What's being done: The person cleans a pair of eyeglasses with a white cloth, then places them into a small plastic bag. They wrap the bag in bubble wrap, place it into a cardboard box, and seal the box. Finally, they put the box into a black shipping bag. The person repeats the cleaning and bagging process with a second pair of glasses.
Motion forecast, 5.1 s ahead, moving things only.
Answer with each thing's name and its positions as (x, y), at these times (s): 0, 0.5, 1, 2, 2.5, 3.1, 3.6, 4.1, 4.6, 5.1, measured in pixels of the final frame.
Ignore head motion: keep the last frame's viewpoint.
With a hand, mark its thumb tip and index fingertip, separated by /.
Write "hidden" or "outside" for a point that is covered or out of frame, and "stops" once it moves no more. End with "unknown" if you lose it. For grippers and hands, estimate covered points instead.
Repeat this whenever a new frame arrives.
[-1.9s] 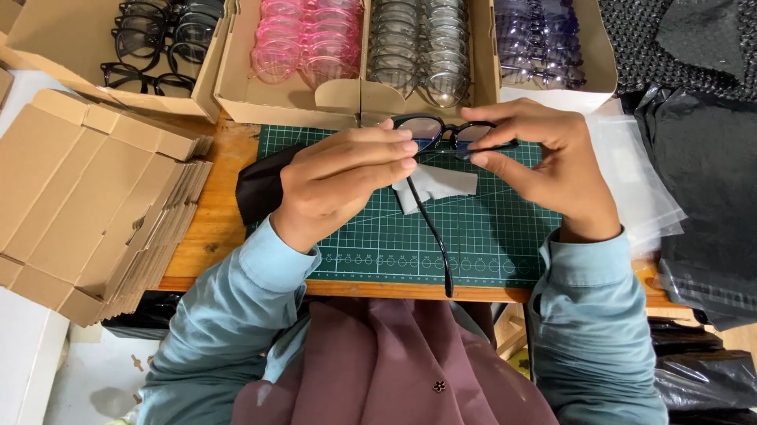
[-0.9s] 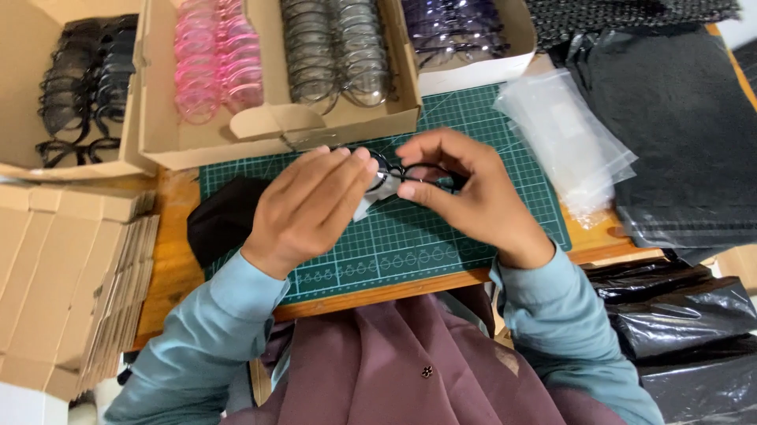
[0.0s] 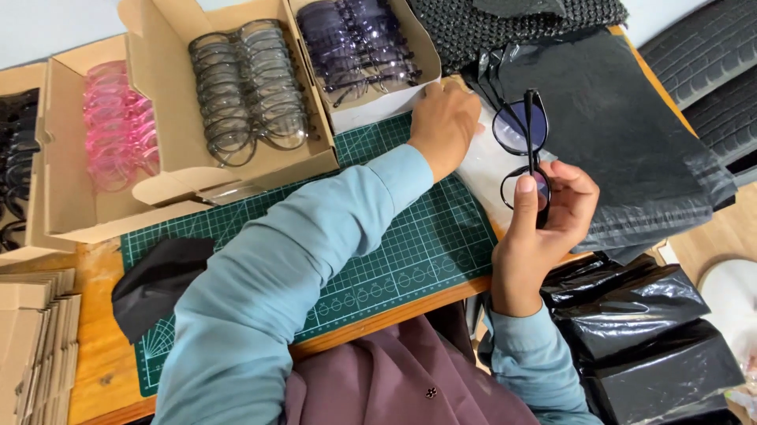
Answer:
black-framed eyeglasses: (525, 159) (509, 164) (302, 166) (301, 177) (298, 189) (292, 223) (271, 205) (259, 243) (234, 299) (256, 282)
small clear plastic bag: (491, 159) (457, 129) (222, 261) (221, 295) (211, 300) (228, 316) (249, 299) (246, 299) (231, 294) (252, 274)
left hand: (479, 127)/(461, 113) (451, 97)/(450, 74) (168, 265)/(235, 187) (242, 233)/(240, 213) (250, 234)/(242, 211) (280, 262)/(296, 225) (261, 247)/(287, 199) (262, 251)/(288, 223) (227, 237)/(255, 176) (246, 240)/(243, 214)
right hand: (530, 179)/(555, 171) (513, 191)/(541, 181) (325, 193)/(347, 137) (321, 190)/(303, 152) (313, 208)/(289, 173) (292, 233)/(257, 163) (280, 152)/(301, 149) (257, 191)/(265, 173) (228, 282)/(225, 231) (258, 226)/(253, 215)

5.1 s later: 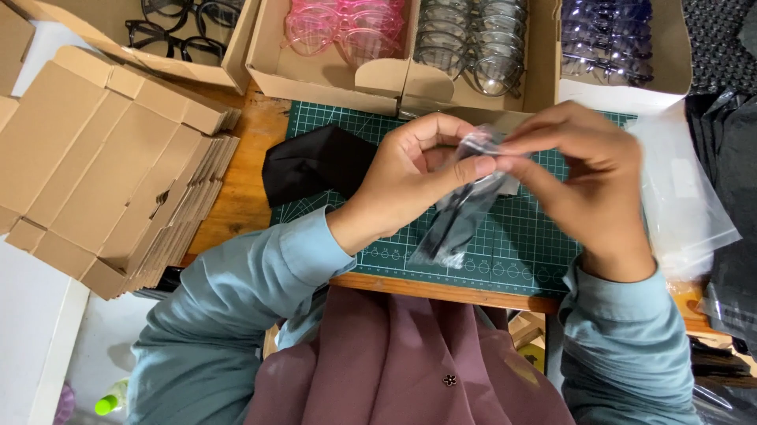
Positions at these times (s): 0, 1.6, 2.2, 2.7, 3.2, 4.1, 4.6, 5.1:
black-framed eyeglasses: (461, 213) (563, 208) (622, 199) (624, 193) (653, 246) (466, 253) (461, 259) (487, 243)
small clear plastic bag: (461, 203) (574, 205) (631, 201) (633, 195) (656, 247) (468, 252) (464, 259) (487, 242)
black bubble wrap sheet: hidden hidden hidden hidden (688, 42) (504, 170) (506, 188) hidden
left hand: (486, 168)/(481, 140) (649, 119)/(678, 85) unknown
right hand: (496, 160)/(501, 148) (652, 175)/(667, 179) (687, 212)/(679, 195) (696, 213)/(687, 195) (742, 249)/(755, 244) (540, 252)/(534, 249) (529, 271)/(519, 269) (561, 253)/(542, 248)

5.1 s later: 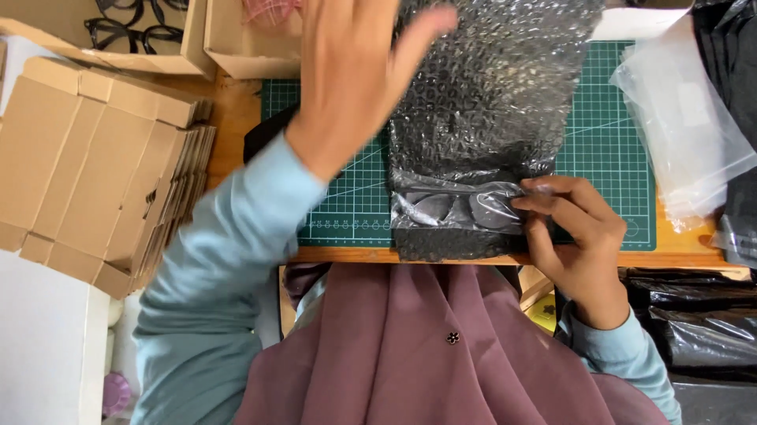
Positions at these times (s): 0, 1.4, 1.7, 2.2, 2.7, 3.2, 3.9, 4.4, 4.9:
black-framed eyeglasses: (461, 207) (475, 230) hidden hidden hidden hidden hidden hidden hidden
small clear plastic bag: (461, 205) (478, 228) (470, 223) hidden hidden hidden hidden hidden hidden
black bubble wrap sheet: hidden (472, 126) (474, 131) (476, 149) (476, 143) (478, 140) (472, 160) (470, 158) (459, 181)
right hand: (538, 208)/(517, 205) (518, 267)/(517, 220) (532, 242)/(522, 227) (535, 216)/(546, 190) (542, 206)/(557, 194) (488, 251)/(490, 206) (518, 214)/(529, 184) (522, 191)/(528, 178) (493, 244)/(504, 203)

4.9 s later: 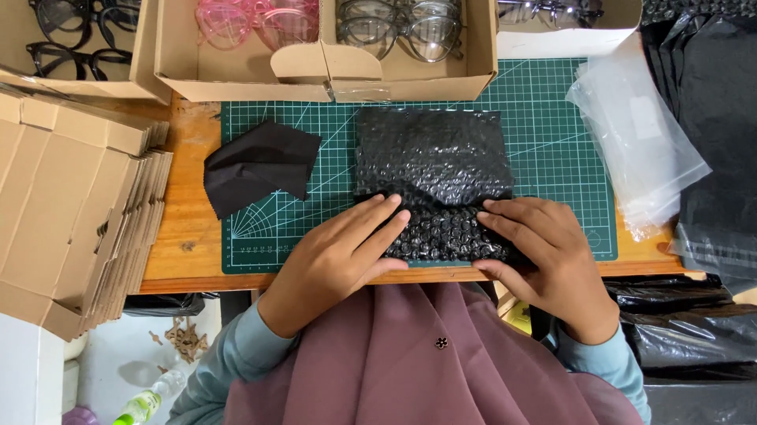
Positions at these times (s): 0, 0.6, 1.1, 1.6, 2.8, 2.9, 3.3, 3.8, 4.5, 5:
black bubble wrap sheet: (435, 195) (423, 210) (421, 213) (419, 230) (352, 233) (348, 232) (345, 218) (508, 157) (541, 150) (541, 150)
folding cardboard box: (50, 213) (50, 213) (50, 213) (50, 213) outside outside outside (301, 238) (347, 218) (345, 226)
left hand: (407, 267)/(408, 217) (391, 215)/(365, 190) (389, 205)/(353, 132) (391, 272)/(383, 220) (105, 243)/(96, 252) (100, 255)/(87, 259) outside (362, 302)/(354, 306) (277, 275)/(268, 217) (310, 278)/(302, 214)
right hand: (471, 261)/(480, 219) (474, 210)/(489, 199) (467, 206)/(488, 141) (491, 198)/(462, 197) (375, 248)/(360, 227) (373, 248)/(358, 228) (377, 232)/(361, 214) (529, 169)/(507, 146) (466, 289)/(471, 210) (452, 287)/(447, 226)

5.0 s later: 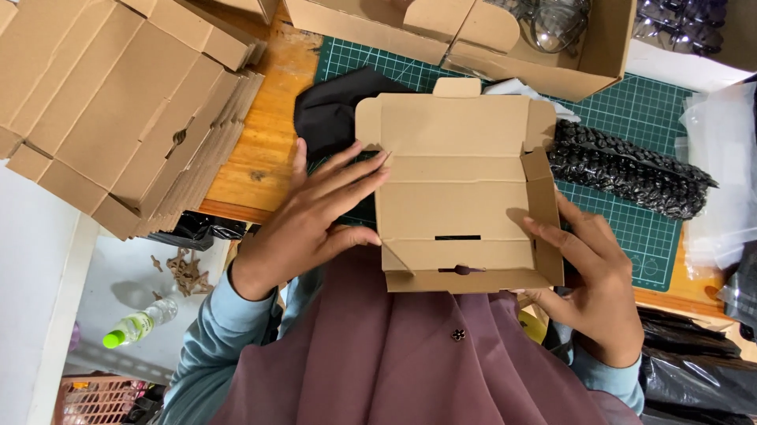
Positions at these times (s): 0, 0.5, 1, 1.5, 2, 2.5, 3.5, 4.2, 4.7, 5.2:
black bubble wrap sheet: (629, 169) (629, 169) (629, 169) (629, 169) (629, 169) (629, 169) (629, 169) (622, 168) (621, 177) (614, 180)
folding cardboard box: (455, 192) (462, 185) (461, 185) (468, 189) (469, 176) (480, 176) (482, 162) (495, 169) (492, 161) (484, 164)
left hand: (378, 239)/(389, 172) (382, 235)/(372, 207) (383, 233)/(377, 192) (396, 237)/(385, 197) (385, 213)/(412, 179) (414, 286)/(422, 171) (443, 230)/(460, 218) (451, 223)/(459, 229) (454, 217)/(457, 223) (450, 218)/(458, 222)
right hand: (519, 280)/(526, 220) (552, 271)/(548, 239) (543, 279)/(539, 244) (530, 256)/(536, 243) (520, 246)/(516, 218) (503, 267)/(521, 210) (515, 236)/(514, 216) (607, 229)/(669, 87) (623, 200)/(637, 181) (613, 207)/(635, 160)

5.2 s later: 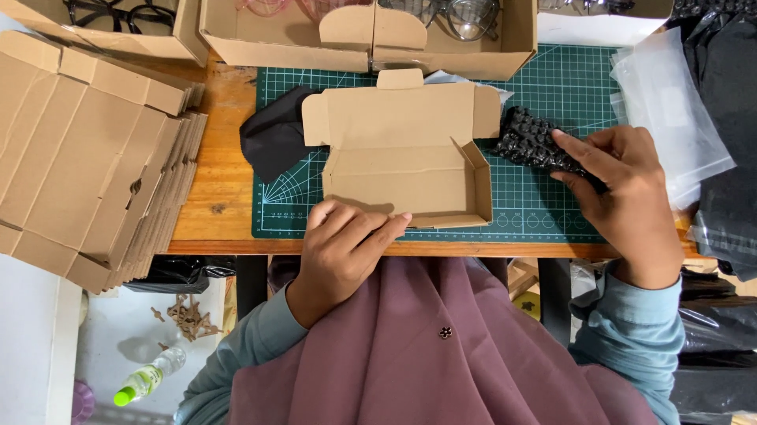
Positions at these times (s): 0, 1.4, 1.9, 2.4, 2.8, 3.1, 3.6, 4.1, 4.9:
black bubble wrap sheet: (554, 150) (401, 197) (410, 200) (411, 204) (415, 214) (409, 208) stops
folding cardboard box: (402, 158) (400, 159) (404, 160) (403, 166) (416, 174) (412, 190) (417, 191) (415, 199) (413, 198)
left hand: (403, 215)/(408, 217) (404, 231)/(374, 197) (398, 232)/(373, 211) (397, 242)/(368, 210) (397, 251)/(373, 220) (394, 246)/(370, 218) (396, 234)/(370, 206) (396, 240)/(332, 215) (391, 235)/(322, 171)
right hand: (562, 175)/(565, 127) (399, 234)/(396, 198) (465, 212)/(467, 201) (465, 208)/(496, 170) (471, 233)/(485, 178) (467, 230)/(516, 204) (471, 216)/(524, 199) (504, 211)/(518, 172) (523, 202)/(512, 169)

